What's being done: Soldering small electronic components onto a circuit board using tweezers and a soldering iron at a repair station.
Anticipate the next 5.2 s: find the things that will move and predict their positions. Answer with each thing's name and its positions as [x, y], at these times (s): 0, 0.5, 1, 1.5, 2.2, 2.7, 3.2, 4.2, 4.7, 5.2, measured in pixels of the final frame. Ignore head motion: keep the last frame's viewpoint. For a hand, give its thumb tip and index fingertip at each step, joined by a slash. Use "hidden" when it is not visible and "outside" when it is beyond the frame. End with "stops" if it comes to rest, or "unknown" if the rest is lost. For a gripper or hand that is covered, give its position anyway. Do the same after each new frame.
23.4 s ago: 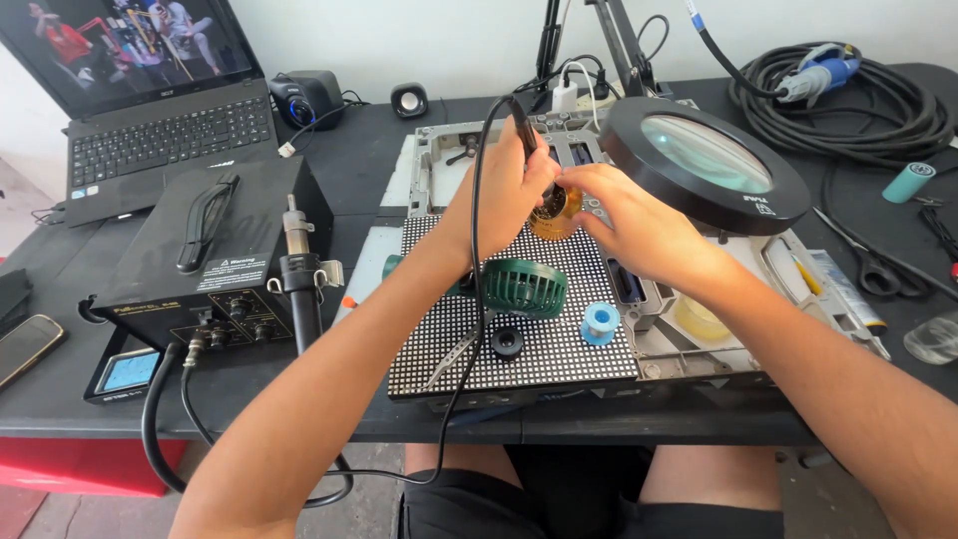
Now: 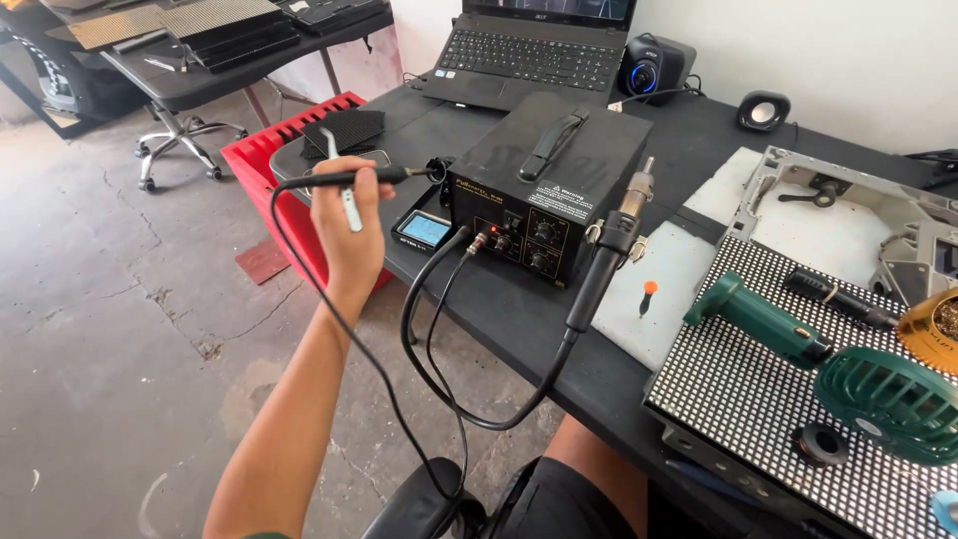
black soldering iron: [364, 177] [428, 180] hidden hidden hidden hidden hidden hidden hidden hidden
perforated metal tweezers: [344, 186] [396, 187] [545, 269] [776, 397] [778, 394] [779, 400] [781, 399] [761, 400] stops
left hand: [363, 170]/[368, 169] [416, 191]/[419, 174] [705, 405]/[706, 426] [838, 433]/[825, 416] [815, 396]/[805, 408] [816, 403]/[808, 414] [818, 403]/[807, 412] [791, 424]/[792, 413] stops

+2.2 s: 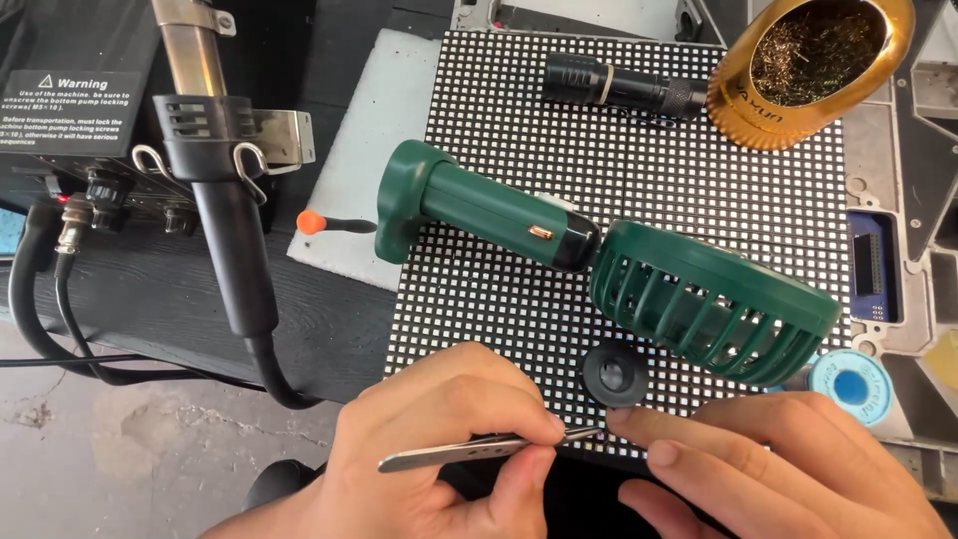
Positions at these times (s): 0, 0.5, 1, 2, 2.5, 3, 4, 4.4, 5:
perforated metal tweezers: [488, 448] [497, 451] [501, 448] [491, 421] [489, 426] [494, 427] stops
right hand: [634, 486]/[655, 424] [626, 488]/[644, 416] [630, 473]/[658, 429] [663, 493]/[688, 431] [653, 493]/[669, 434] [652, 493]/[672, 434] [648, 499]/[674, 438] stops

